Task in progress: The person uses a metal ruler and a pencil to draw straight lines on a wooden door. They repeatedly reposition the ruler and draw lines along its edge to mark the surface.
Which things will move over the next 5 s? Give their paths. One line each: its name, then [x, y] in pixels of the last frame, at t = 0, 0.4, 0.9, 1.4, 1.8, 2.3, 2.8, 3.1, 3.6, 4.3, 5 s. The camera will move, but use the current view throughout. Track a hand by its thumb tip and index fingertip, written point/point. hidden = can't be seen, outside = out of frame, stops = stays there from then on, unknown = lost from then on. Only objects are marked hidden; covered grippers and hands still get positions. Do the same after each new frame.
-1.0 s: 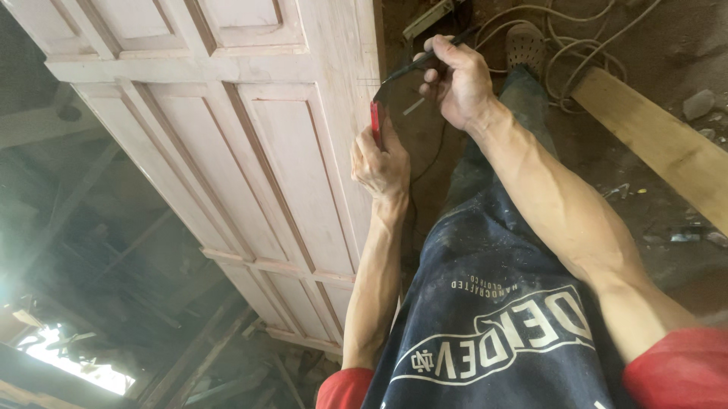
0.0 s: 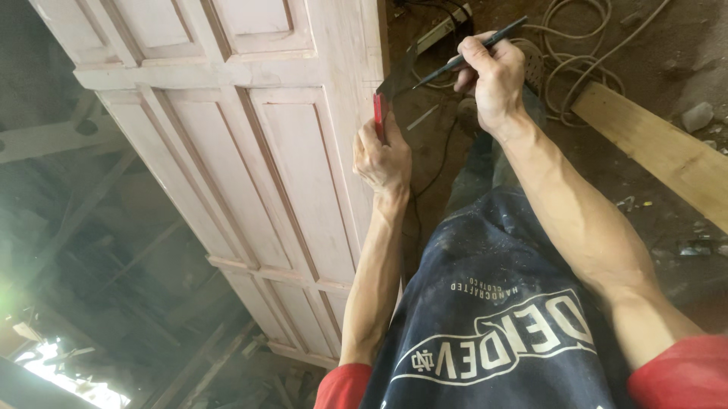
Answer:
red-handled metal try square: [380, 97] [379, 97] [379, 96] [382, 94] [379, 74] [378, 65] [376, 61] [376, 60] [378, 63] [375, 55] [372, 51]
dark pencil: [469, 53] [461, 52] [445, 51] [441, 54] [474, 35] [475, 29] [439, 12] [453, 0] outside [459, 3] outside
left hand: [389, 113]/[378, 120] [389, 112]/[377, 123] [390, 113]/[378, 125] [393, 112]/[382, 124] [392, 96]/[379, 105] [391, 84]/[378, 97] [389, 77]/[377, 94] [388, 75]/[378, 91] [390, 79]/[377, 92] [388, 74]/[376, 86] [382, 68]/[374, 79]
right hand: [470, 39]/[463, 49] [461, 36]/[456, 48] [451, 36]/[445, 47] [439, 48]/[434, 58] [477, 19]/[469, 34] [479, 11]/[471, 26] outside/[438, 10] outside/[445, 2] outside/[428, 9] outside/[454, 2] outside

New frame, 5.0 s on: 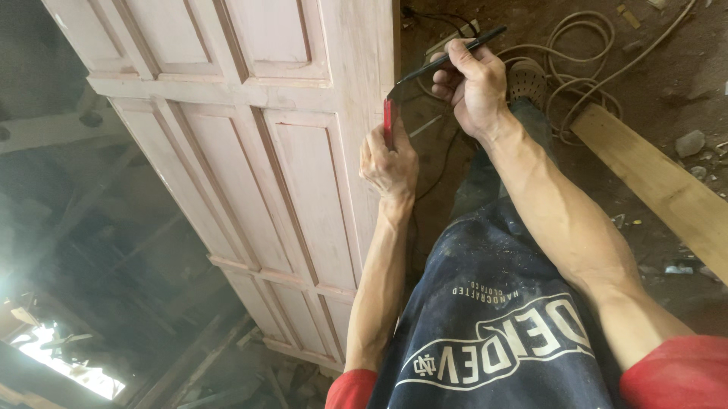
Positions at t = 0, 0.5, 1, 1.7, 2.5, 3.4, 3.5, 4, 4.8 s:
red-handled metal try square: [389, 101] [388, 100] [383, 108] [330, 285] hidden hidden hidden hidden hidden
dark pencil: [452, 56] [440, 60] [485, 74] [506, 199] hidden hidden hidden hidden hidden
left hand: [397, 117]/[389, 126] [396, 115]/[388, 127] [391, 135]/[380, 143] [339, 299]/[341, 293] outside unknown
right hand: [458, 42]/[451, 50] [451, 45]/[443, 54] [493, 67]/[481, 73] [508, 190]/[506, 196] unknown

